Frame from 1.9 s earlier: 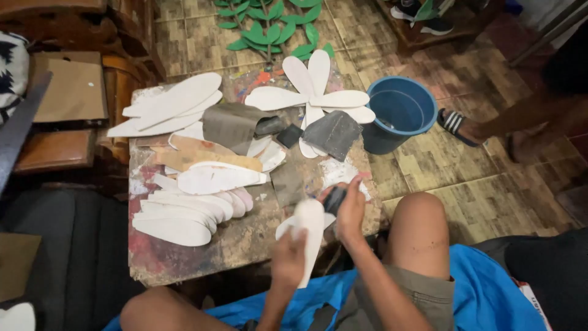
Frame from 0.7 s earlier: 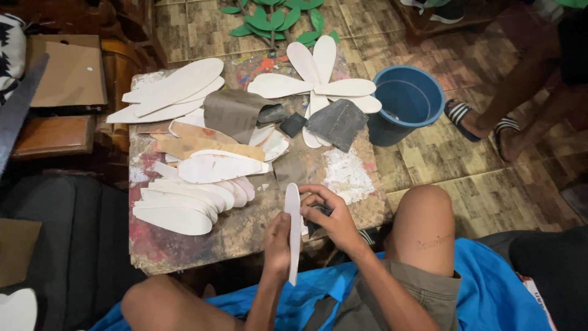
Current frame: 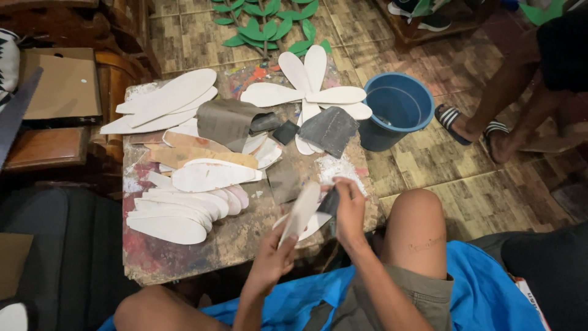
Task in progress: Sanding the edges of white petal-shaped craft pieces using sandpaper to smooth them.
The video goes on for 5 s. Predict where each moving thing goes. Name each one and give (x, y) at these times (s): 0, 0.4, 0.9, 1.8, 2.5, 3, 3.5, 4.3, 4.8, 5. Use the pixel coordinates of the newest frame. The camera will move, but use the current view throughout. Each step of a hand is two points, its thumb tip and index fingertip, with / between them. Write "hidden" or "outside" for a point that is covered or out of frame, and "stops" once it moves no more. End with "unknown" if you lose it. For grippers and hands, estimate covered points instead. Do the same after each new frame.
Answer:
white wooden petal piece: (300, 215) (304, 234) (284, 225) (295, 245) (289, 250) (290, 246) (289, 240) (294, 244) stops
left hand: (296, 238)/(298, 216) (297, 256)/(302, 236) (282, 235)/(284, 215) (298, 256)/(303, 235) (299, 254)/(304, 242) (291, 260)/(298, 241) (294, 253)/(301, 235) (299, 259)/(298, 237) (303, 252)/(304, 235) (305, 251)/(303, 245)
right hand: (339, 184)/(332, 178) (335, 180)/(325, 181) (316, 192)/(311, 204) (305, 229)/(289, 221) (294, 236)/(273, 246) (292, 230)/(278, 225) (300, 215)/(280, 222) (302, 223)/(286, 225) (302, 219)/(285, 226) (298, 247)/(276, 250)

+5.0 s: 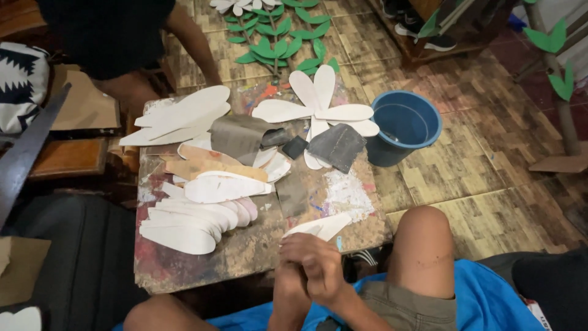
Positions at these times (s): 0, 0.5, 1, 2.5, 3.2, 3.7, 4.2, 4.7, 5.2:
white wooden petal piece: (302, 253) (302, 251) (295, 246) (297, 257) (302, 262) (300, 257) (313, 256) (318, 244) (316, 239)
left hand: (311, 262)/(310, 256) (311, 263)/(309, 246) (304, 251)/(301, 244) (303, 268)/(304, 250) (310, 272)/(310, 269) (306, 269)/(306, 255) (324, 261)/(321, 257) (318, 252)/(315, 247) (315, 248)/(314, 244)
right hand: (304, 256)/(282, 259) (299, 247)/(288, 234) (309, 228)/(293, 221) (297, 237)/(285, 241) (314, 248)/(285, 250) (313, 242)/(289, 244) (337, 252)/(294, 249) (333, 227)/(303, 237) (326, 219)/(305, 222)

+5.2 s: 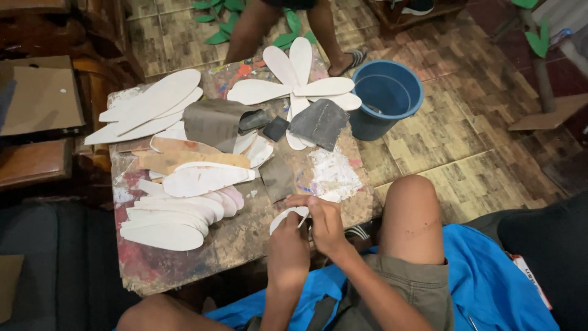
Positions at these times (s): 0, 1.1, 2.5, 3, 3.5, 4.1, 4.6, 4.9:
white wooden petal piece: (302, 222) (260, 222) (288, 231) (290, 238) (289, 234) (286, 240) (282, 234) (283, 234)
small folded black sandpaper: hidden (339, 191) (310, 200) (313, 204) (317, 199) (307, 198) (315, 199) (312, 200)
left hand: (302, 231)/(301, 227) (255, 225)/(255, 215) (295, 234)/(290, 213) (294, 232)/(295, 215) (293, 233)/(293, 215) (293, 231)/(292, 215) (288, 230)/(287, 213) (287, 231)/(287, 213)
right hand: (311, 201)/(289, 206) (370, 167)/(335, 164) (303, 203)/(308, 192) (302, 206)/(306, 196) (312, 204)/(315, 195) (312, 208)/(303, 199) (315, 201)/(310, 185) (311, 200)/(307, 191)

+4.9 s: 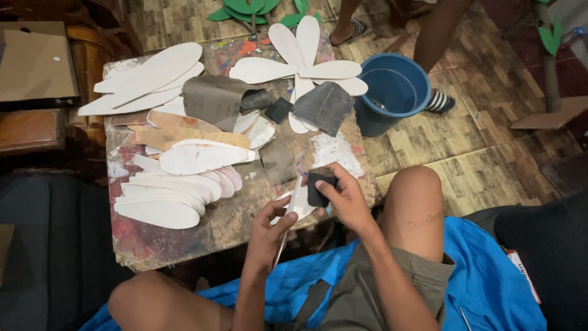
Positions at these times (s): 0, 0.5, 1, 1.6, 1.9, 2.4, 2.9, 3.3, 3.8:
white wooden petal piece: (288, 221) (289, 223) (290, 222) (271, 219) (270, 210) (264, 217) (267, 217) (272, 232) (270, 234)
small folded black sandpaper: (321, 188) (324, 183) (324, 185) (318, 191) (303, 202) (295, 201) (297, 201) (306, 193) (291, 205)
left hand: (292, 218)/(292, 199) (293, 218)/(294, 201) (294, 219)/(295, 203) (280, 221)/(280, 194) (287, 203)/(281, 194) (281, 205)/(273, 196) (279, 209)/(280, 206) (281, 232)/(277, 240) (277, 236)/(276, 255)
right hand: (320, 187)/(315, 178) (325, 177)/(321, 178) (329, 172)/(319, 178) (317, 184)/(316, 181) (295, 197)/(297, 196) (288, 214)/(289, 211) (293, 214)/(288, 209) (300, 187)/(302, 194) (285, 204)/(291, 209)

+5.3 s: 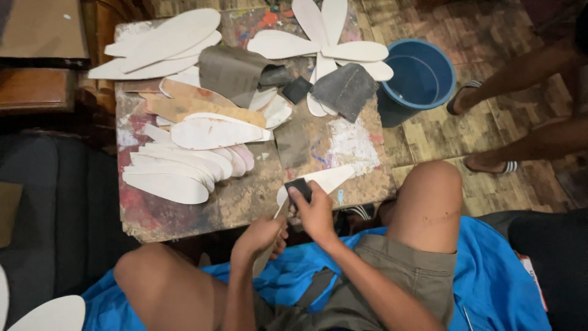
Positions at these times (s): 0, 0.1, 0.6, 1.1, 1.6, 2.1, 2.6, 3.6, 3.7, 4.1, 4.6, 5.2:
white wooden petal piece: (273, 232) (272, 229) (282, 223) (284, 220) (283, 221) (280, 220) (272, 229) (296, 211) (296, 209) (299, 202) (305, 205) (309, 200)
small folded black sandpaper: (299, 191) (292, 198) (301, 200) (304, 194) (306, 194) (307, 190) (302, 195) (320, 176) (323, 174) (337, 174) (329, 192) (335, 186)
left hand: (284, 225)/(285, 240) (286, 222)/(285, 239) (296, 222)/(278, 230) (292, 223)/(278, 231) (294, 223)/(276, 229) (289, 223)/(283, 239) (287, 222)/(285, 238) (300, 201)/(305, 192) (304, 203)/(305, 188) (299, 216)/(302, 194) (309, 201)/(312, 189) (308, 199)/(315, 185)
right hand: (292, 188)/(296, 197) (283, 195)/(292, 203) (289, 203)/(301, 201) (296, 198)/(308, 192) (297, 197)/(309, 197) (298, 190)/(310, 189) (290, 192)/(296, 195) (313, 174)/(315, 177) (316, 173)/(320, 174) (331, 175)/(331, 179) (316, 192)/(323, 178) (322, 185)/(325, 173)

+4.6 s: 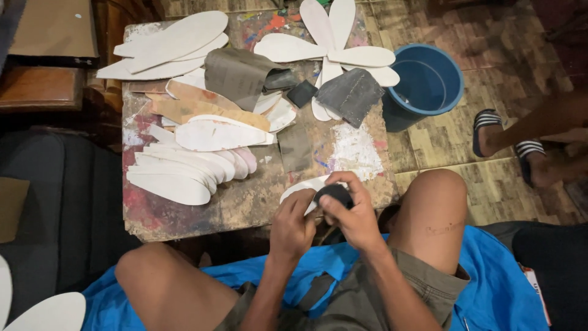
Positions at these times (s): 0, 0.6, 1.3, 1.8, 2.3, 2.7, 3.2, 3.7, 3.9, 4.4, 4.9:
white wooden petal piece: (309, 209) (314, 204) (318, 205) (320, 204) (318, 202) (315, 200) (312, 192) (276, 214) (260, 216) (264, 204) (262, 216)
small folded black sandpaper: (334, 197) (340, 191) (346, 187) (343, 186) (343, 181) (339, 179) (335, 178) (317, 189) (315, 188) (317, 189) (311, 188)
left hand: (313, 206)/(316, 193) (313, 203)/(319, 190) (320, 203)/(321, 191) (321, 202)/(323, 192) (319, 203)/(320, 189) (315, 200)/(316, 186) (315, 189)/(315, 176) (259, 195)/(273, 195) (217, 187)/(205, 180) (212, 192)/(204, 190) (215, 188)/(213, 185)
right hand: (321, 197)/(327, 182) (327, 190)/(329, 177) (332, 185)/(335, 175) (331, 186)/(333, 175) (332, 181)/(333, 171) (328, 179)/(328, 170) (324, 180)/(322, 171) (307, 186)/(308, 183) (304, 189)/(307, 193) (311, 189)/(308, 188) (305, 202)/(303, 170)

